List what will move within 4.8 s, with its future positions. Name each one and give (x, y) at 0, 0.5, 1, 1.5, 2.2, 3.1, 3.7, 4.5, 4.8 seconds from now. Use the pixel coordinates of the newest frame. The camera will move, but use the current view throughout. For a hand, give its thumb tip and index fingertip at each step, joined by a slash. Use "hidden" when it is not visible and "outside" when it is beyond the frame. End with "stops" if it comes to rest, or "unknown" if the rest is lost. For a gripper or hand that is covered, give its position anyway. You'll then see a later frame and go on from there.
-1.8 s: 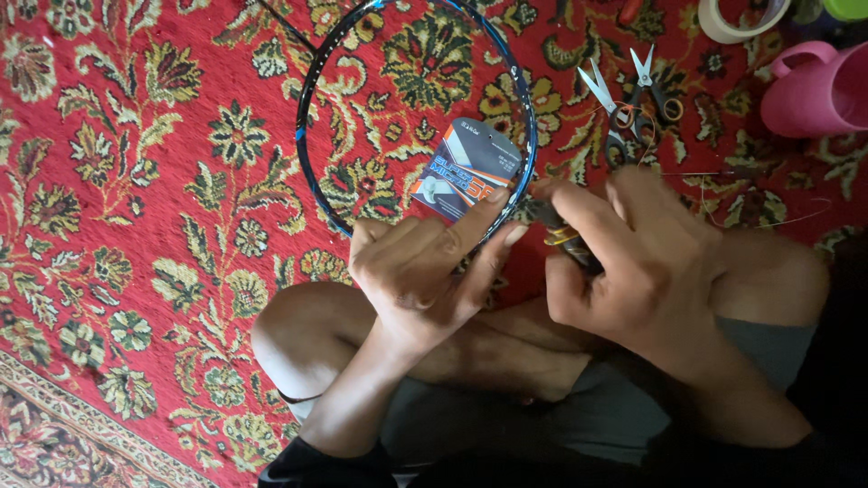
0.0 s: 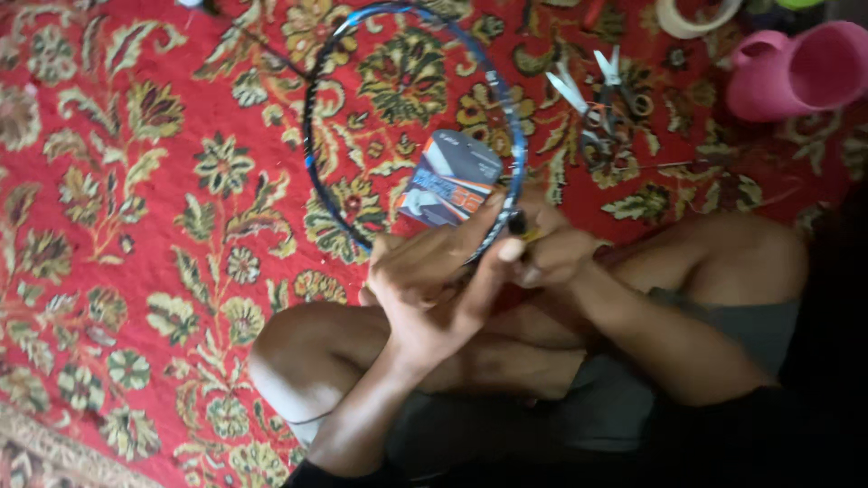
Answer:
blue and black unstrung badminton racket: (414, 133) (417, 119) (441, 114) (376, 111) (325, 135) (350, 116) (349, 118) (402, 116) (434, 108)
yellow and black pliers: (532, 240) (508, 231) (544, 191) (557, 177) stops
thin metal awl: (698, 163) (698, 163) (698, 163) hidden hidden (486, 251) (485, 250) (525, 253) (562, 248)
left hand: (513, 239)/(500, 201) (489, 229)/(482, 198) (505, 219)/(482, 185) (436, 214)/(403, 203) (412, 213)/(404, 210) (432, 211)/(431, 197) (430, 212)/(437, 202) (483, 217)/(479, 217) (515, 206)/(499, 204)
right hand: (504, 243)/(493, 232) (505, 235)/(485, 211) (553, 211)/(520, 171) (666, 186)/(697, 129) (676, 180)/(683, 180) (518, 278)/(503, 248) (515, 274)/(500, 247) (559, 277)/(525, 245) (569, 269)/(560, 231)

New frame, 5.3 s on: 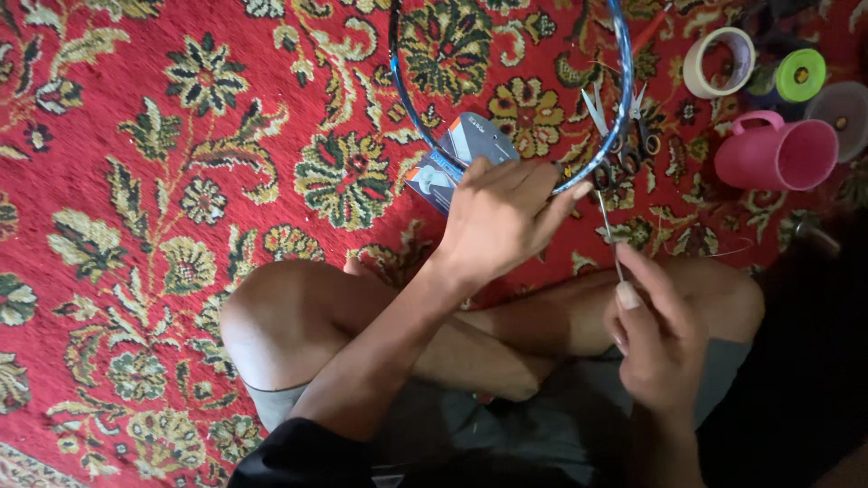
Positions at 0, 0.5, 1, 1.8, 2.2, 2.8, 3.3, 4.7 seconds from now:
blue and black unstrung badminton racket: (510, 68) (437, 52) (439, 49) (510, 79) (505, 86) (514, 89) (517, 104) (555, 103)
yellow and black pliers: (578, 188) (578, 188) (578, 188) (578, 188) hidden hidden hidden (534, 177)
thin metal awl: (616, 258) (556, 275) (558, 273) (619, 252) (611, 274) hidden hidden (652, 148)
left hand: (583, 190)/(537, 204) (538, 197)/(529, 202) (536, 197)/(530, 203) (566, 194)/(546, 200) (562, 194)/(543, 194) (560, 197)/(539, 202) (417, 65)/(442, 76) (535, 94)/(508, 120)
right hand: (625, 290)/(619, 244) (560, 316)/(553, 268) (558, 308)/(551, 263) (601, 262)/(591, 224) (621, 261)/(596, 273) (578, 139)/(587, 132) (583, 144)/(582, 153) (540, 193)/(554, 178)

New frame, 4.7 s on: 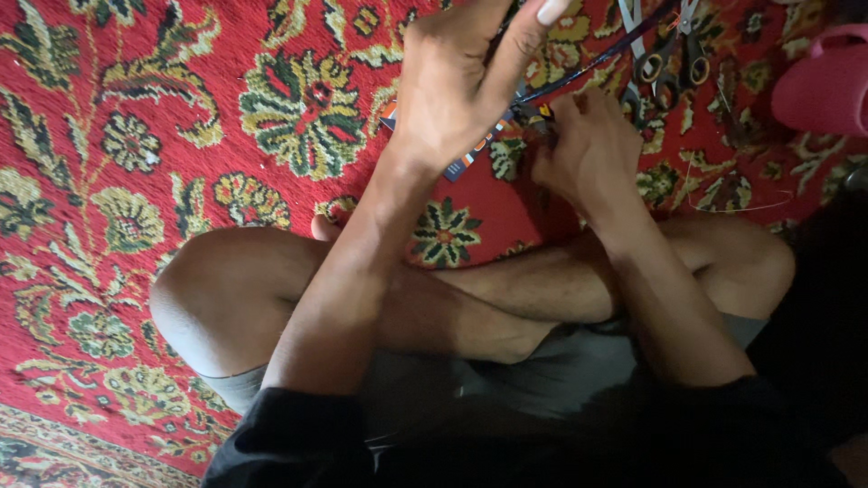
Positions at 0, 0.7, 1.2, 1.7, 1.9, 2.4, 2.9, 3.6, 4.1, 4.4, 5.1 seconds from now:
blue and black unstrung badminton racket: (576, 27) (571, 30) (599, 29) (602, 34) (610, 34) (597, 46) (588, 46) outside (572, 22) (583, 37) (571, 40)
left hand: (547, 11)/(505, 52) (548, 17)/(539, 23) (569, 31)/(563, 15) (581, 50)/(566, 29) (584, 59)/(558, 53) (571, 57)/(568, 36) (560, 55)/(545, 57) outside outside outside outside
right hand: (546, 138)/(565, 120) (537, 140)/(557, 147) (540, 146)/(560, 128) (523, 142)/(552, 122) (523, 139)/(542, 136) (528, 154)/(536, 163) (529, 148)/(548, 148) (666, 105)/(648, 82) (783, 173)/(719, 153) (822, 188)/(734, 164) (760, 169)/(699, 145)

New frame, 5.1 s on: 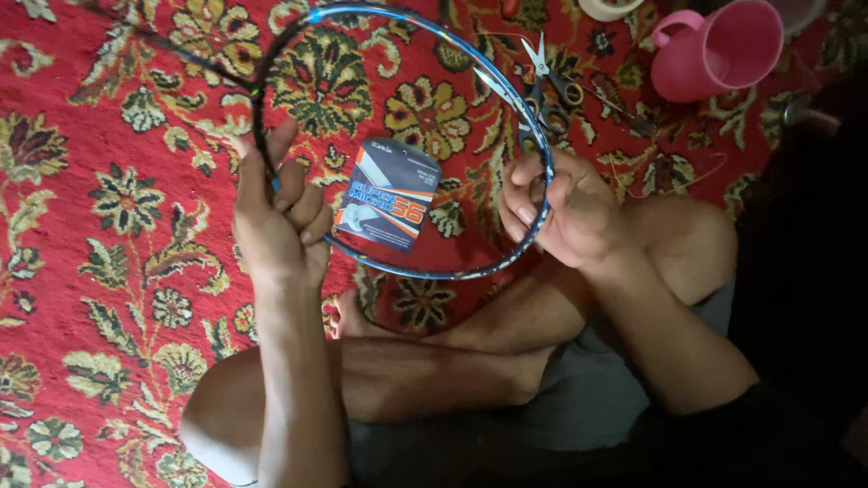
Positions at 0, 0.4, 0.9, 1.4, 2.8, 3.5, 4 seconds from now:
blue and black unstrung badminton racket: (401, 142) (392, 118) (354, 119) (297, 120) (304, 125) stops
badminton string packet: (389, 194) (389, 194) (389, 194) (389, 194) (506, 143) (370, 274) (370, 274)
small round plastic container of grommets: outside outside outside outside outside (484, 195) (488, 193)
clear round lid with yellow knob: outside outside outside outside outside (482, 190) (516, 178)
left hand: (241, 143)/(291, 130) (224, 108)/(273, 135) (410, 219)/(399, 154) (381, 173)/(369, 160) (591, 198)/(622, 140) (485, 193)/(470, 140) (453, 172)/(463, 150)
right hand: (562, 182)/(517, 180) (544, 149)/(507, 156) (452, 162)/(446, 158) (531, 206)/(548, 181) outside (493, 161)/(502, 140) (523, 144)/(525, 134)

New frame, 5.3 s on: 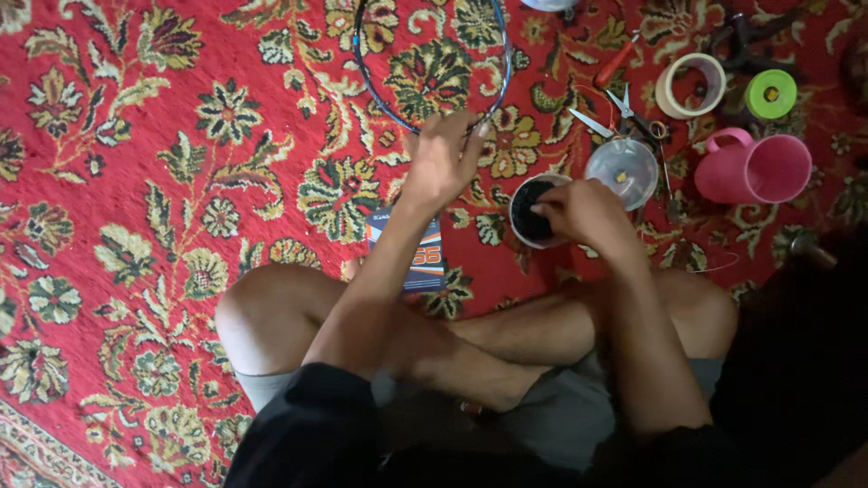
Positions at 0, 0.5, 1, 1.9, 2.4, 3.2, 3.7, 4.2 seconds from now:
blue and black unstrung badminton racket: (433, 47) (498, 75) (514, 81) (514, 82) (502, 78) (499, 72) (510, 84) (512, 88)
left hand: (487, 132)/(483, 129) (530, 170)/(540, 150) (542, 169)/(549, 144) (538, 169)/(550, 144) (535, 162)/(538, 141) (534, 154)/(543, 125) (544, 168)/(559, 145) (549, 174)/(563, 148)
right hand: (541, 209)/(538, 204) (580, 169)/(579, 194) (551, 173)/(559, 165) (542, 169)/(555, 161) (543, 198)/(543, 185) (550, 174)/(557, 165) (561, 164)/(567, 166) (560, 165)/(575, 169)

